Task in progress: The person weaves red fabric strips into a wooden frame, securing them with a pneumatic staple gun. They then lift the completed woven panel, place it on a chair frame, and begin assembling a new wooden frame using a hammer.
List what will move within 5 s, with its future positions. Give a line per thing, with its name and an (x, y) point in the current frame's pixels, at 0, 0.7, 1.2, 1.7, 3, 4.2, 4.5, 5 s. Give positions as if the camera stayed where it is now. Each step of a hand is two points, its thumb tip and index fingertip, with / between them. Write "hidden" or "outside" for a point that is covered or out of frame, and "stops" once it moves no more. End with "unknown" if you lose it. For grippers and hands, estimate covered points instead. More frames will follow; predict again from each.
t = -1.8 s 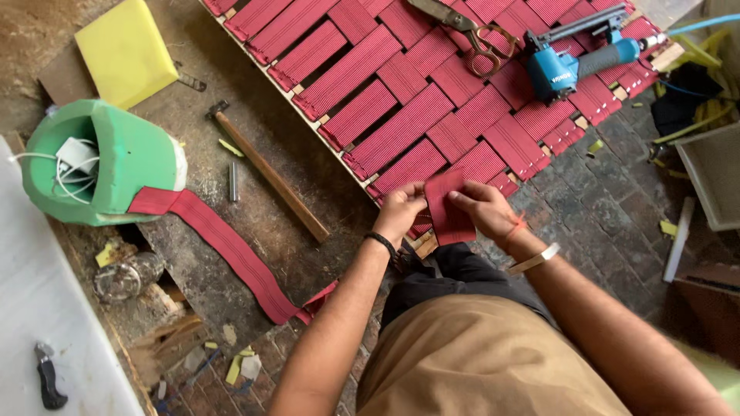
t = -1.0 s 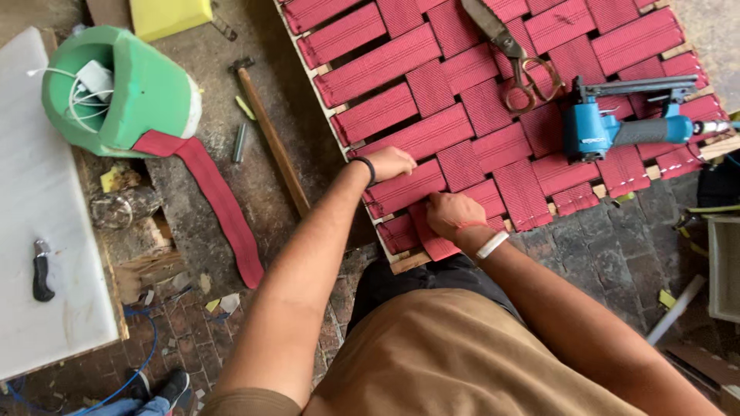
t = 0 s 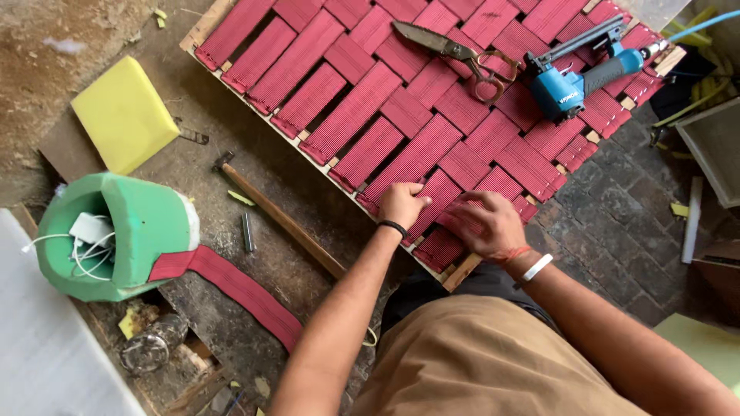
red webbing strip: (459, 231) (438, 215) (429, 205) (398, 177) (355, 143) (306, 98) (298, 89) (307, 97)
left hand: (432, 199)/(424, 187) (370, 140)/(372, 132) (364, 155)/(366, 155) (326, 120)/(327, 120) (273, 79)/(276, 79) (221, 10)/(223, 9) (222, 12)/(216, 7) (277, 72)/(256, 49)
right hand: (455, 225)/(450, 210) (391, 207)/(384, 168) (383, 208)/(377, 166) (354, 176)/(338, 134) (301, 124)/(288, 82) (285, 78)/(279, 63) (287, 78)/(281, 68) (290, 80)/(281, 69)

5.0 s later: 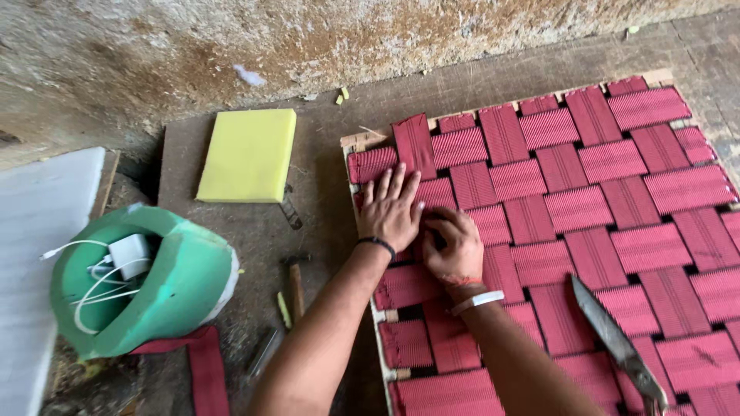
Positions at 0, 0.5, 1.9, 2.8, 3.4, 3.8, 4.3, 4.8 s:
red webbing strip: (432, 254) (455, 340) (455, 322) (434, 244) (435, 228) (437, 228) (423, 178) (421, 154)
left hand: (419, 206)/(415, 173) (438, 212)/(422, 171) (429, 201)/(411, 163) (423, 195)/(413, 158) (419, 191)/(398, 156) (418, 191)/(396, 158) (404, 126)/(403, 110) (420, 133)/(418, 108)
right hand: (429, 233)/(427, 219) outside/(512, 410) outside (423, 212)/(425, 189) (399, 144)/(402, 108) (399, 143)/(402, 109) (409, 143)/(414, 104) (434, 111)/(441, 102)

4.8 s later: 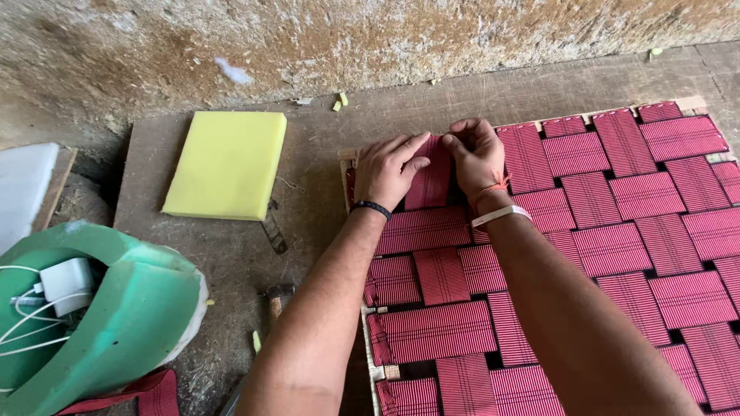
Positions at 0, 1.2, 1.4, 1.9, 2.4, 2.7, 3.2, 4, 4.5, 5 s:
red webbing strip: (428, 185) (430, 184) (431, 185) (437, 288) (444, 283) (447, 281) (427, 180) (422, 180) (422, 179) (445, 277)
blue pneumatic staple gun: hidden hidden hidden outside outside outside (492, 178) (462, 149) (457, 147) (431, 153)
left hand: (429, 162)/(429, 134) (414, 146)/(417, 145) (416, 147)/(416, 143) (417, 151)/(413, 149) (417, 149)/(417, 148) (420, 149)/(421, 148) (408, 148)/(410, 144) (408, 145)/(414, 143) (397, 142)/(404, 125) (361, 136)/(364, 117)
right hand: (445, 137)/(454, 127) (439, 147)/(443, 137) (446, 182)/(448, 167) outside unknown

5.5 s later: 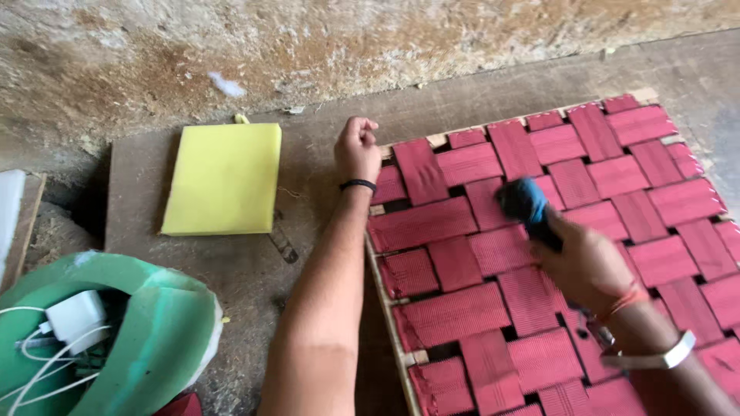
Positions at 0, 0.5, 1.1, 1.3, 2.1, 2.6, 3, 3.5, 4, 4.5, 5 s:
red webbing strip: (454, 263) (454, 263) outside outside outside outside outside outside outside outside outside
blue pneumatic staple gun: (546, 231) (571, 278) stops
left hand: (367, 134)/(371, 120) (469, 365)/(431, 309) outside outside outside outside outside outside outside outside outside
right hand: (525, 241)/(534, 222) outside outside outside outside outside outside outside outside outside outside

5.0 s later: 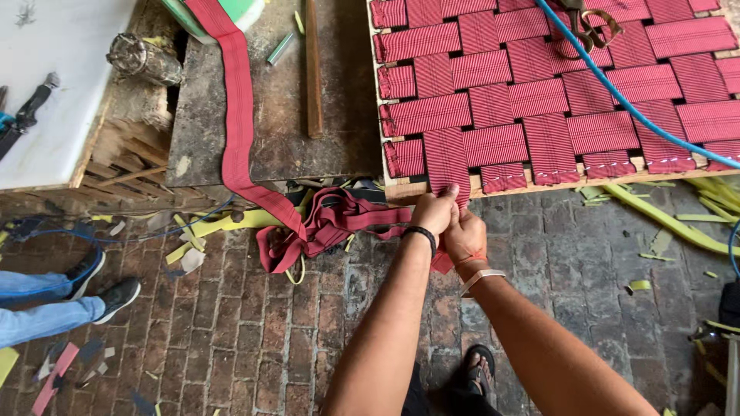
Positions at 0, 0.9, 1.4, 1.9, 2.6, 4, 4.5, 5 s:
red webbing strip: (446, 171) (442, 180) (434, 189) (449, 217) (460, 227) (462, 198) (460, 202) (455, 215)
blue pneumatic staple gun: outside outside outside outside outside (495, 236) (501, 235) (615, 161)
left hand: (456, 181)/(461, 202) (455, 207)/(451, 216) (450, 216)/(448, 232) (461, 242)/(454, 252) (474, 251)/(471, 250) (471, 224)/(467, 219) (471, 233)/(472, 235) (458, 227)/(466, 230)
right hand: (448, 196)/(443, 213) (462, 190)/(440, 135) (465, 184)/(437, 135) (410, 116)/(420, 63) outside (485, 267)/(505, 272) (490, 266)/(504, 271) (616, 215)/(623, 163)

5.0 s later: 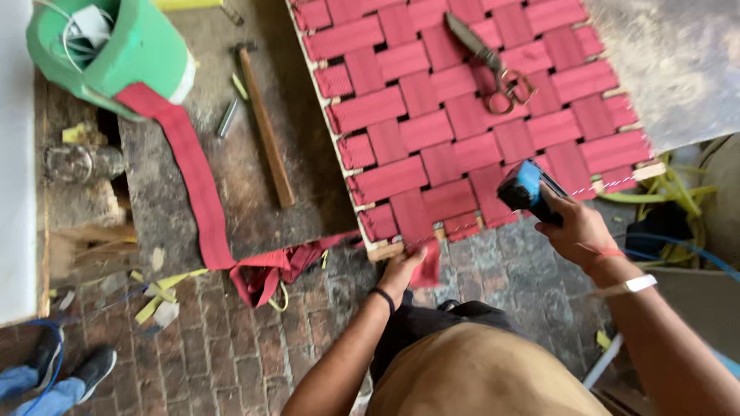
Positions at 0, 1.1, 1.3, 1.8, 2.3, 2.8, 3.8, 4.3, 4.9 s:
red webbing strip: (419, 237) (390, 228) (391, 229) (397, 239) (399, 243) (400, 253) (111, 147) (213, 194) (211, 202)
blue pneumatic staple gun: (535, 196) (559, 137) stops
large brass-handled scissors: (490, 62) (488, 61) (476, 142) (444, 214) (437, 217) (431, 224) (216, 142) (229, 127) (251, 133)
left hand: (424, 249)/(429, 246) (388, 231)/(377, 233) (387, 233)/(376, 240) (391, 232)/(381, 242) (393, 234)/(386, 241) (393, 242)/(382, 247) (58, 66)/(55, 59) (222, 203)/(226, 194) (361, 187)/(363, 171)
right hand: (541, 226)/(540, 185) (474, 93)/(474, 99) (495, 157)/(500, 160) (467, 214)/(477, 206) (467, 217)/(474, 209) (455, 230)/(469, 215) (269, 163)/(282, 146) (299, 141)/(287, 134) (556, 209)/(568, 186)

